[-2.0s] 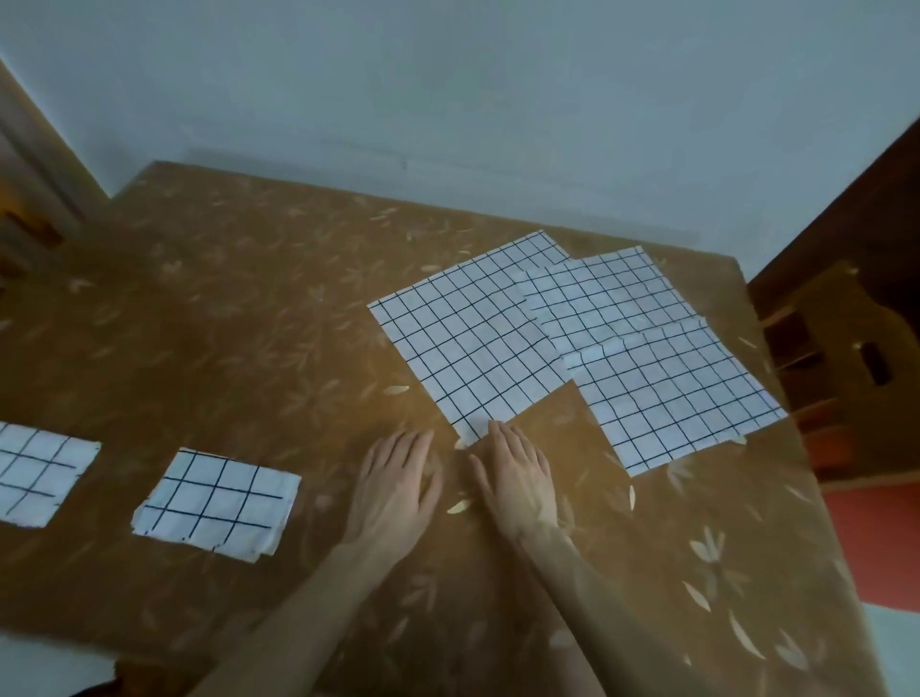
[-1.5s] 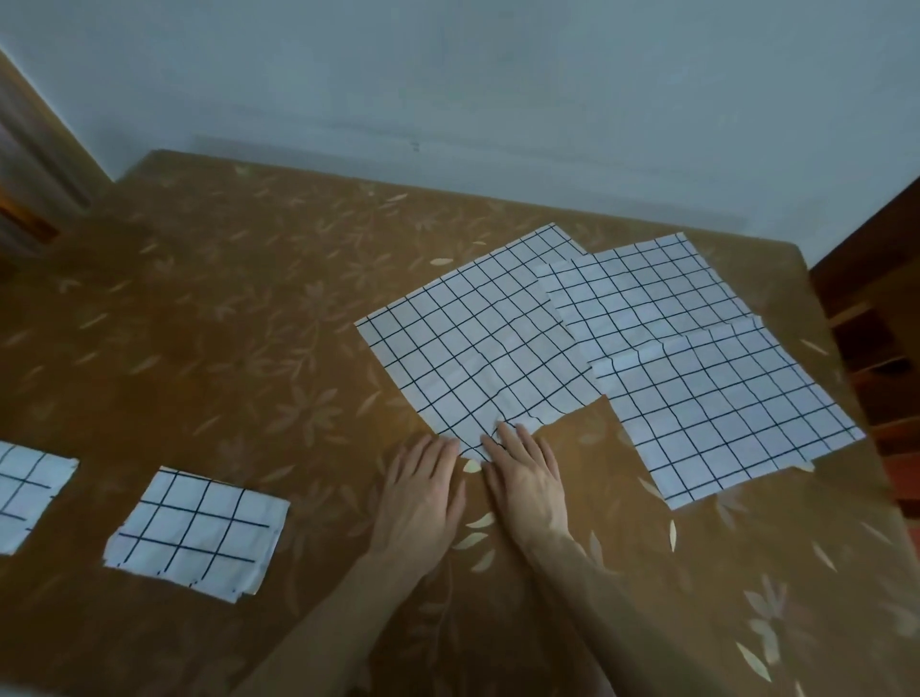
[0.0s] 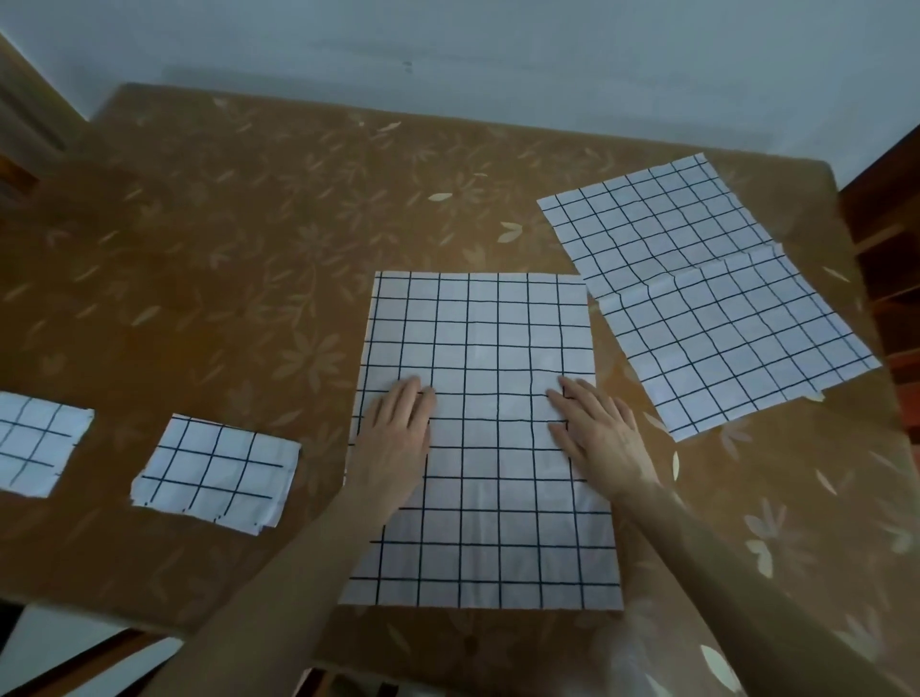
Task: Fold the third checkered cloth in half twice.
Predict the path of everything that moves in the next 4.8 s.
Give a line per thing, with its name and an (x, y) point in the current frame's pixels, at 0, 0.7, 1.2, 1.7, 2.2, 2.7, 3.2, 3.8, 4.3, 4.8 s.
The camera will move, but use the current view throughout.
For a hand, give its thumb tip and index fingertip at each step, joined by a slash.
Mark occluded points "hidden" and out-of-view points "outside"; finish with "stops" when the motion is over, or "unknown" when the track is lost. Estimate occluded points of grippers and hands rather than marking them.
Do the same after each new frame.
white checkered cloth: (483, 420) (471, 432) (464, 368) (461, 448) (458, 451) (459, 456) (464, 458) (471, 458) (474, 459) (434, 453)
left hand: (424, 421)/(426, 394) (376, 420)/(385, 418) (324, 361)/(344, 344) (346, 506)/(372, 492) (433, 488)/(427, 443) (455, 513)/(429, 444) (456, 524)/(427, 442) (472, 514)/(468, 457) (472, 514)/(463, 457) (455, 486)/(455, 444)
right hand: (557, 424)/(555, 393) (569, 408)/(570, 409) (603, 346)/(601, 336) (568, 518)/(561, 507) (448, 499)/(462, 448) (530, 497)/(562, 443) (498, 510)/(546, 445) (575, 460)/(627, 438) (562, 454)/(598, 454) (501, 425)/(513, 417)

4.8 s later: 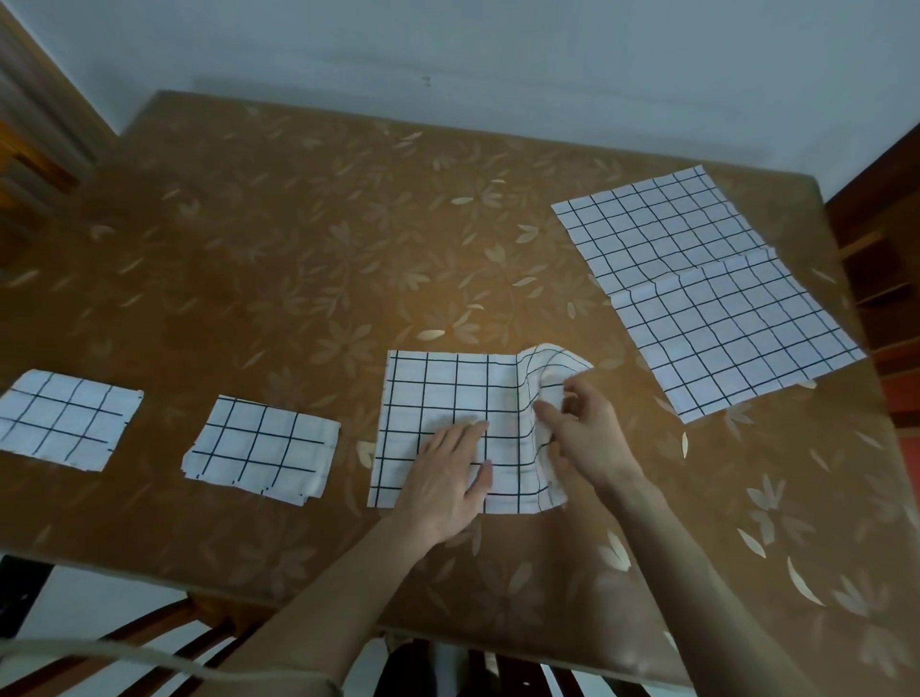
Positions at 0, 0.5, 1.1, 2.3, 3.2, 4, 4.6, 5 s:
white checkered cloth: (477, 424) (444, 421) (439, 425) (432, 422) (433, 421) (437, 422) (436, 459) (433, 462)
left hand: (490, 458)/(487, 423) (409, 405)/(435, 425) (401, 427)/(397, 422) (482, 490)/(479, 438) (488, 490)/(466, 436) (424, 463)/(417, 432) (408, 458)/(407, 451) (392, 455)/(396, 469)
right hand: (535, 400)/(543, 396) (428, 418)/(442, 402) (464, 444)/(476, 400) (485, 412)/(487, 368) (494, 435)/(496, 386) (466, 396)/(504, 363) (484, 431)/(478, 420) (491, 457)/(472, 434)

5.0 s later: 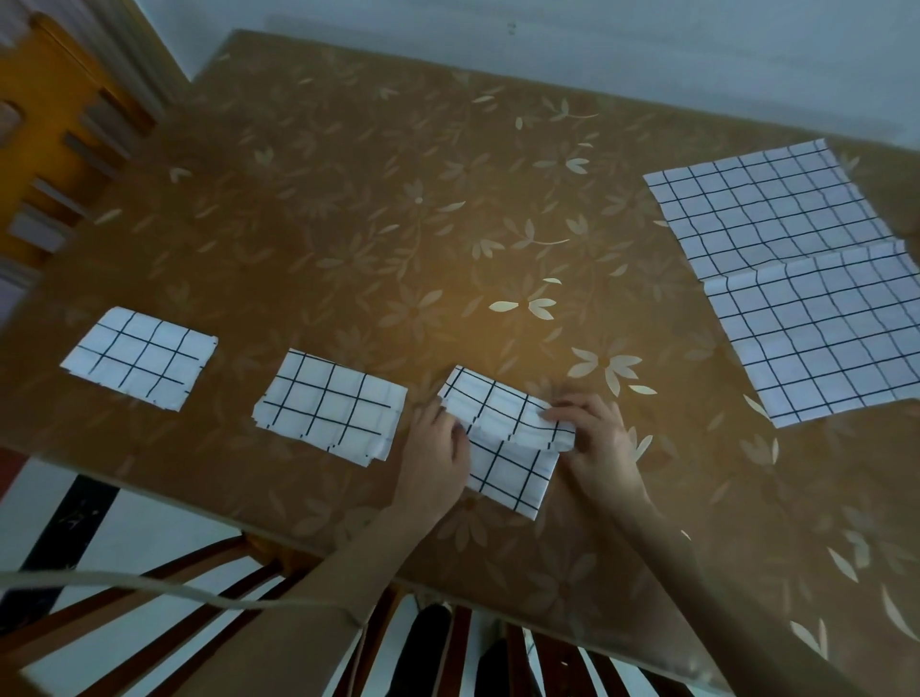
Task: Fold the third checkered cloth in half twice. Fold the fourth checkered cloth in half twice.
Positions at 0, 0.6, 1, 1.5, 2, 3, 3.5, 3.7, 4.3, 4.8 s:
white checkered cloth: (500, 438) (496, 448) (507, 453) (533, 464) (502, 468) (512, 471) (515, 469) (520, 470) (509, 469) (509, 469)
left hand: (459, 426)/(462, 441) (442, 418)/(440, 393) (457, 446)/(452, 401) (481, 461)/(481, 404) (467, 469)/(452, 430) (479, 480)/(481, 420) (494, 492)/(494, 429) (506, 484)/(498, 425) (621, 520)/(587, 435) outside
right hand: (560, 440)/(544, 414) (564, 449)/(555, 422) (573, 439)/(566, 428) (614, 437)/(605, 425) (525, 496)/(530, 452) (544, 498)/(560, 442) (532, 519)/(562, 444) (544, 503)/(568, 434) (754, 552)/(786, 467) unknown

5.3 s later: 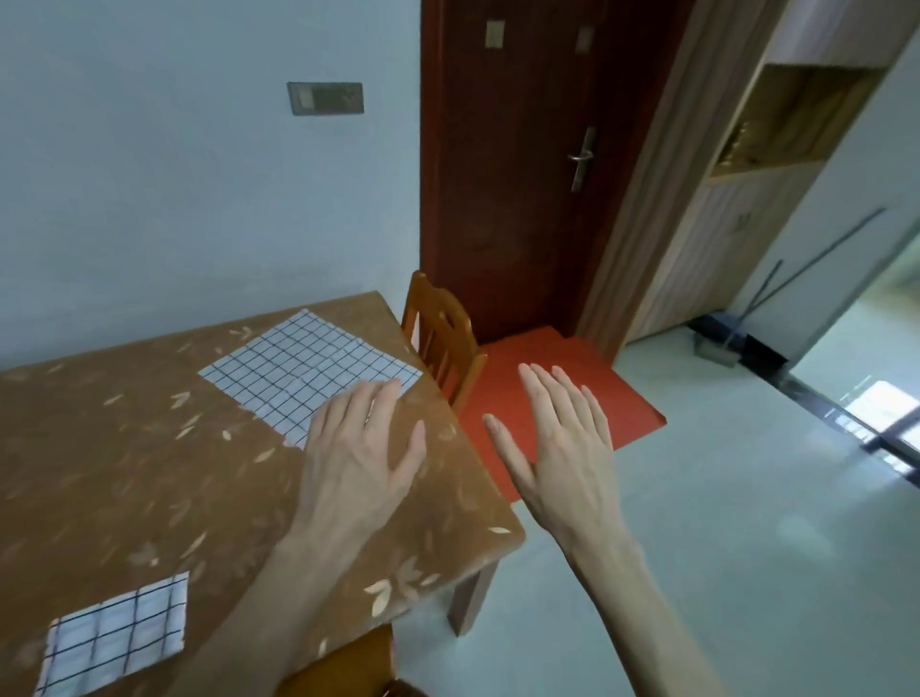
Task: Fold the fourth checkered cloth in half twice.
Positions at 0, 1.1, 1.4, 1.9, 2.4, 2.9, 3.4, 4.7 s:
white checkered cloth: (308, 372) (308, 372) (308, 372) (308, 372) (308, 372) (317, 371) (321, 380) (285, 330)
left hand: (412, 423)/(390, 388) (480, 254)/(451, 248) (427, 253)/(398, 247) (371, 276)/(347, 273) (322, 322)/(303, 322) (299, 391)/(290, 377) (298, 406)/(295, 393) (233, 368)/(228, 354)
right hand: (492, 414)/(526, 370) (520, 251)/(517, 225) (463, 243)/(454, 220) (390, 261)/(372, 245) (351, 307)/(337, 296) (341, 350)/(331, 344) (342, 357)/(340, 355) (304, 278)/(292, 278)

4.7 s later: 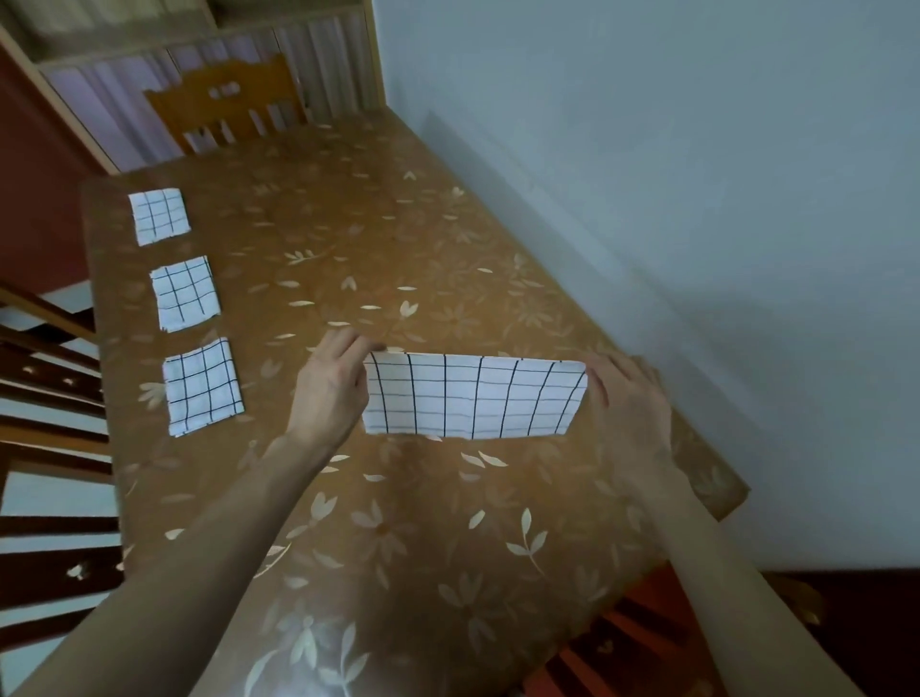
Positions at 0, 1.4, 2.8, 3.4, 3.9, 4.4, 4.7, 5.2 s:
white checkered cloth: (476, 394) (470, 444) (468, 444) (470, 445) (452, 439) (450, 437) (414, 433) (414, 447)
left hand: (353, 365)/(373, 349) (445, 486)/(437, 448) (492, 490)/(485, 449) (492, 487)/(478, 442) (439, 443)/(441, 432) (450, 460)/(444, 424) (424, 442)/(427, 432) (365, 441)/(370, 441)
right hand: (600, 379)/(589, 360) (460, 495)/(488, 453) (543, 479)/(579, 473) (547, 467)/(564, 470) (491, 447)/(490, 433) (495, 433)/(497, 427) (420, 453)/(417, 428) (364, 497)/(379, 459)

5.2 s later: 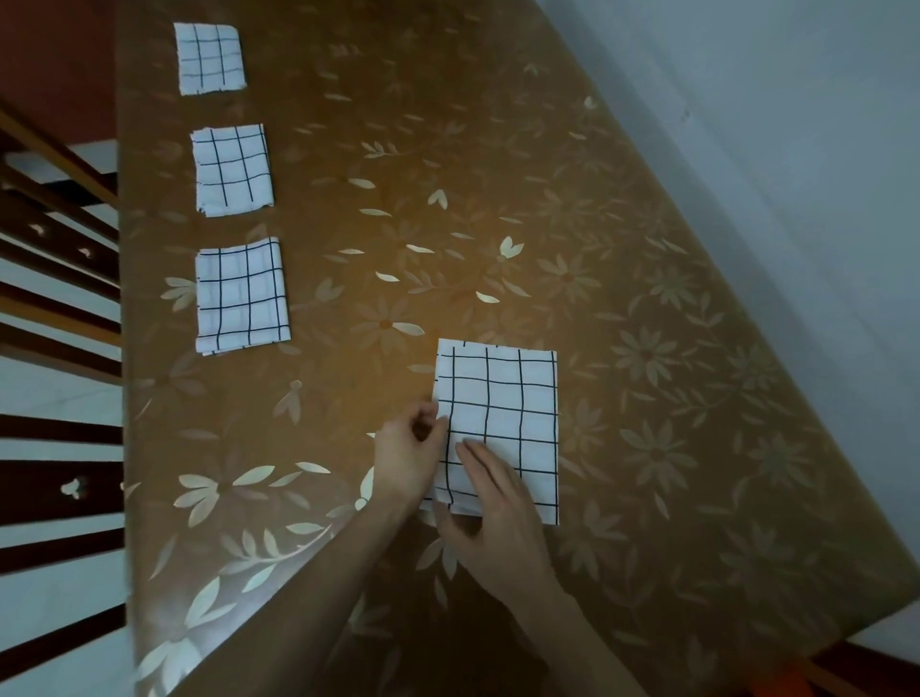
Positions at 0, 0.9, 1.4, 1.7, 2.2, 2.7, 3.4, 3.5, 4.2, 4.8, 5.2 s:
white checkered cloth: (494, 430) (480, 419) (476, 418) (481, 409) (477, 412) (478, 410) (458, 437) (463, 441) (473, 441) (476, 449) (483, 458)
left hand: (443, 416)/(447, 416) (488, 483)/(485, 436) (504, 497)/(491, 434) (508, 484)/(496, 440) (512, 487)/(500, 434) (510, 492)/(496, 442) (433, 475)/(436, 458) (400, 463)/(402, 458) (463, 457)/(464, 419) (461, 461)/(461, 414) (470, 465)/(466, 401)
right hand: (439, 497)/(459, 444) (517, 477)/(524, 431) (529, 446)/(540, 389) (528, 454)/(544, 400) (545, 407)/(555, 365) (549, 385)/(562, 375) (506, 469)/(498, 456) (499, 491)/(491, 478) (479, 461)/(489, 419) (493, 473)/(527, 425) (517, 459)/(523, 444)

